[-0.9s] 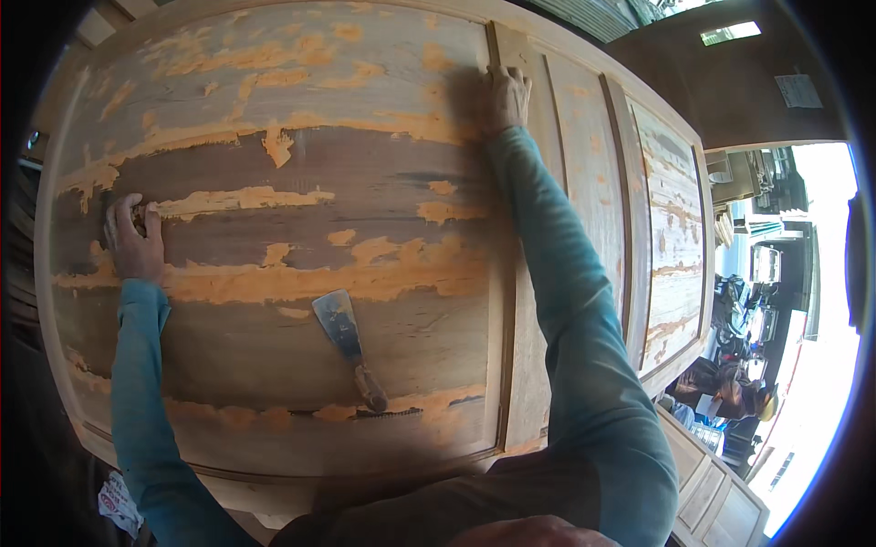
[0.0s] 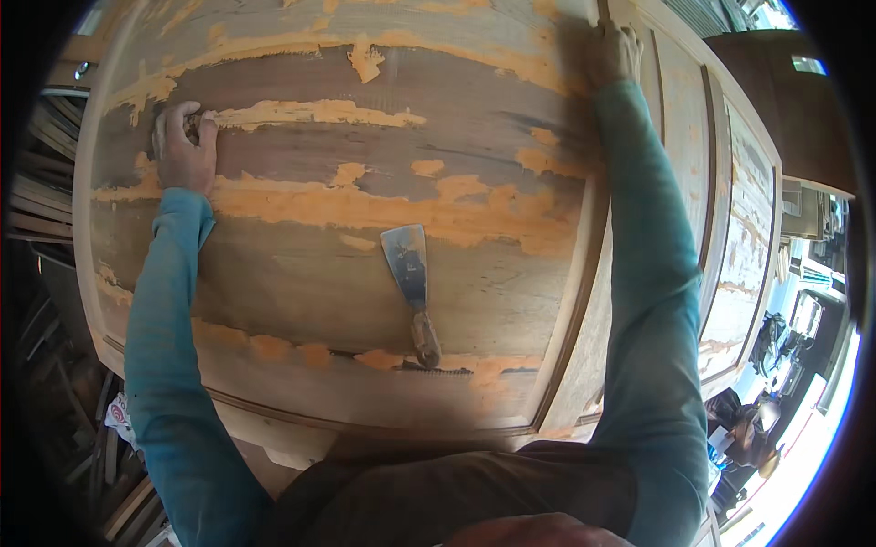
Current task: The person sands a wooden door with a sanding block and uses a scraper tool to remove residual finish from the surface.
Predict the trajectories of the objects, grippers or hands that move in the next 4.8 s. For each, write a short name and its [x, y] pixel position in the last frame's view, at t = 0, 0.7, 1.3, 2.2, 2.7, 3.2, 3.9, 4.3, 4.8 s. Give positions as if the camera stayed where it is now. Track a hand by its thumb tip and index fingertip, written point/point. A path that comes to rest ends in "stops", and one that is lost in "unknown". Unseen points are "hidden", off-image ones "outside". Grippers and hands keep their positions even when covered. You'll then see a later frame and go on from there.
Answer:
brown sanding block: [601, 46] [598, 184] [628, 253] [589, 291] [580, 259] stops
left hand: [205, 115]/[193, 106] [203, 113]/[191, 104] [210, 100]/[197, 88] [205, 99]/[195, 88] [208, 102]/[197, 92] [212, 106]/[203, 98] [218, 103]/[208, 96] stops
right hand: [590, 34]/[598, 26] [598, 142]/[600, 130] [649, 233]/[639, 211] [605, 256]/[614, 241] [603, 218]/[605, 207] [599, 195]/[595, 194] [595, 200]/[587, 182] [605, 210]/[602, 193] [598, 243]/[594, 237]

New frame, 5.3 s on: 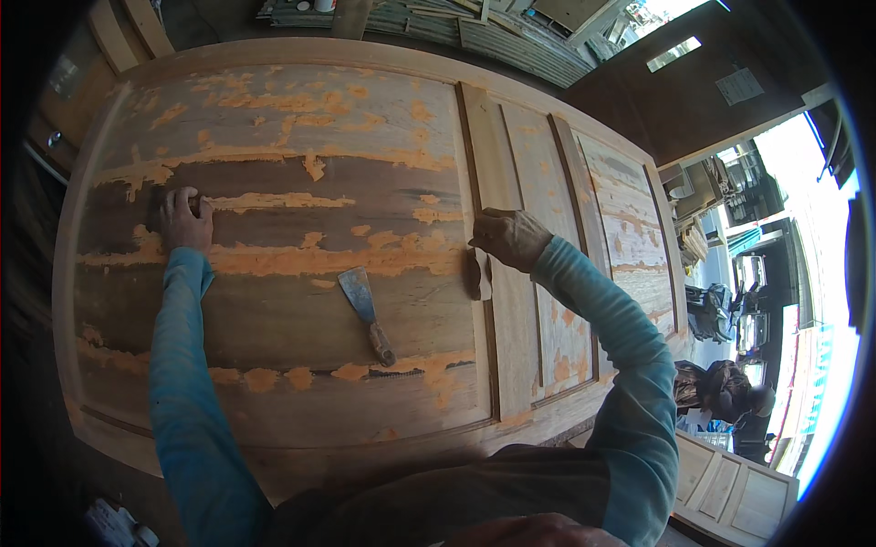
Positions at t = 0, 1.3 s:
brown sanding block: [478, 273] [471, 205]
right hand: [474, 240]/[481, 235] [472, 182]/[477, 183]

